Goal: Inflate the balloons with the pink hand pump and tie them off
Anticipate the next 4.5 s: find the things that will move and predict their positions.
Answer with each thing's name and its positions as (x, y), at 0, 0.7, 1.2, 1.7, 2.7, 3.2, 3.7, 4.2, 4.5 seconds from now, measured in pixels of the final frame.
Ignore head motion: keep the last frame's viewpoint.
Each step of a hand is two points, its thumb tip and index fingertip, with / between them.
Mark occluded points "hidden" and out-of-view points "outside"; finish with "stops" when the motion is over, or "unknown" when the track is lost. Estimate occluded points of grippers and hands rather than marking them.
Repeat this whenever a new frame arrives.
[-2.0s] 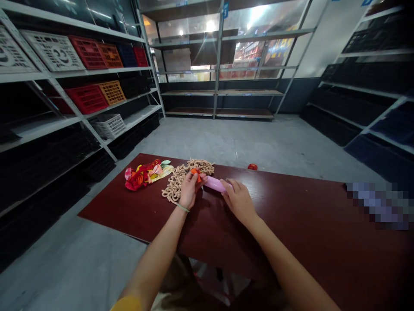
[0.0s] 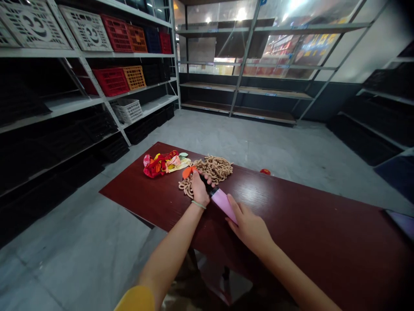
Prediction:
orange balloon: (188, 172) (208, 155) (187, 156) (192, 153) (187, 155) (193, 155) (194, 155) (189, 155) (195, 154)
pink hand pump: (221, 200) (237, 211) (239, 218) (234, 217) (234, 224) (231, 217) (225, 207) (240, 225) (229, 208)
left hand: (195, 168)/(202, 172) (213, 168)/(217, 174) (195, 162)/(199, 167) (198, 163)/(202, 168) (193, 162)/(198, 167) (199, 165)/(204, 170) (203, 165)/(208, 172) (193, 164)/(198, 169) (204, 166)/(209, 172)
right hand: (231, 217)/(229, 196) (241, 226)/(244, 207) (246, 236)/(248, 215) (237, 235)/(241, 213) (239, 238)/(242, 218) (234, 232)/(237, 211) (228, 220)/(231, 204) (248, 245)/(245, 220) (231, 222)/(232, 206)

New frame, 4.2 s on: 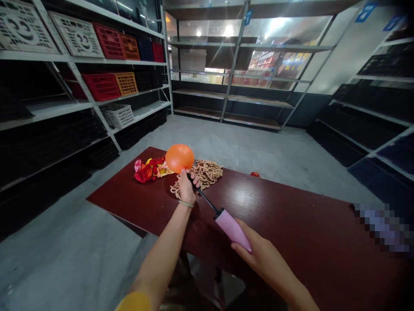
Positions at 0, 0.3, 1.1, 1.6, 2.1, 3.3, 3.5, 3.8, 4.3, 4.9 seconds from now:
pink hand pump: (226, 221) (215, 206) (214, 205) (224, 214) (217, 215) (213, 210) (207, 203) (217, 219) (207, 201) (220, 220)
left hand: (184, 167)/(189, 172) (194, 170)/(199, 175) (194, 170)/(198, 176) (184, 167)/(189, 172) (191, 167)/(195, 173) stops
right hand: (236, 243)/(233, 220) (221, 222)/(222, 206) (220, 221)/(220, 206) (233, 232)/(234, 211) (223, 232)/(227, 213) (219, 224)/(223, 209) (212, 218)/(218, 203) (222, 236)/(226, 218) (212, 217)/(216, 203) (227, 237)/(229, 220)

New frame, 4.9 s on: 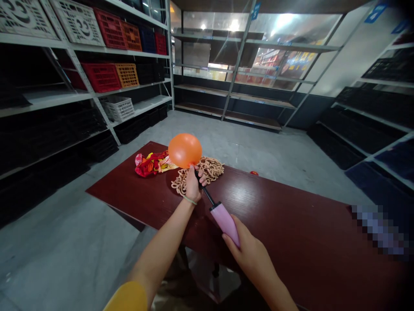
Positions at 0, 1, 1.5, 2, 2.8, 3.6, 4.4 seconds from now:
orange balloon: (185, 150) (184, 152) (183, 153) (187, 154) (193, 153) (216, 167) (253, 219)
pink hand pump: (221, 217) (216, 206) (222, 218) (216, 203) (221, 184) (229, 187) (229, 187)
left hand: (194, 164)/(199, 169) (197, 165)/(202, 170) (195, 163)/(198, 169) (199, 165)/(203, 171) (187, 173)/(188, 178) (205, 189)/(200, 200) (231, 210)/(221, 222)
right hand: (228, 234)/(230, 216) (221, 221)/(224, 206) (228, 237)/(231, 217) (221, 219)/(224, 202) (231, 194)/(228, 180) (233, 196)/(237, 173) (234, 223)/(228, 209)

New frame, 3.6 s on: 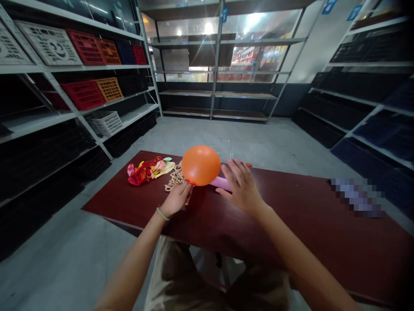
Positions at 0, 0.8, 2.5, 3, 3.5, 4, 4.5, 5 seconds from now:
orange balloon: (201, 165) (237, 205) (198, 234) (180, 212) (205, 216) (244, 211) (242, 215) (235, 200)
beige string tie: hidden hidden hidden hidden (204, 167) (232, 193) (218, 211) (221, 206)
left hand: (193, 186)/(191, 197) (216, 201)/(209, 213) (176, 196)/(176, 198) (159, 197)/(160, 200) (195, 191)/(195, 193) (228, 200)/(230, 200) (223, 194)/(222, 196) (220, 192)/(219, 192)
right hand: (219, 189)/(219, 167) (222, 212)/(216, 201) (181, 198)/(183, 207) (188, 182)/(188, 184) (207, 165)/(206, 169) (238, 191)/(234, 192) (234, 203)/(227, 207) (222, 210)/(224, 203)

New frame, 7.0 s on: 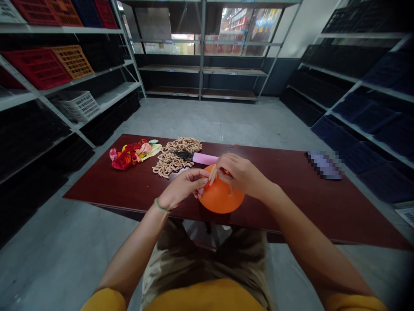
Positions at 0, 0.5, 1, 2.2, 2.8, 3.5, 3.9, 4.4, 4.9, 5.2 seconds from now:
orange balloon: (221, 190) (224, 199) (224, 201) (224, 199) (224, 202) (219, 184) (216, 178) (215, 178) (217, 179) (221, 171)
beige string tie: (213, 175) (209, 170) (204, 176) (205, 173) (201, 176) (206, 177) (207, 179) (204, 174) (209, 176) (213, 164)
left hand: (210, 181)/(213, 179) (208, 183)/(208, 187) (211, 182)/(209, 188) (205, 175)/(209, 183) (204, 177)/(208, 187) (204, 171)/(202, 178) (210, 174)/(206, 179) (205, 173)/(201, 174) (210, 168)/(207, 171) (212, 157)/(210, 163)
right hand: (220, 170)/(220, 176) (221, 167)/(211, 164) unknown

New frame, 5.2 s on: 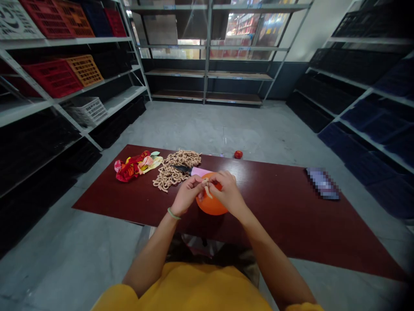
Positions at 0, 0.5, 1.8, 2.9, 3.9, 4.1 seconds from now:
orange balloon: (213, 194) (212, 189) (201, 157) (240, 140) hidden hidden
beige string tie: (207, 187) (206, 182) hidden (228, 151) hidden hidden
left hand: (206, 182)/(204, 186) (205, 174)/(205, 175) (181, 174)/(175, 181) (179, 163)/(181, 161) (132, 180)/(136, 178) (132, 180)/(138, 182)
right hand: (209, 184)/(210, 186) (211, 183)/(211, 184) (224, 178)/(238, 156) (240, 142)/(245, 139) (145, 173)/(143, 174) (147, 167)/(145, 169)

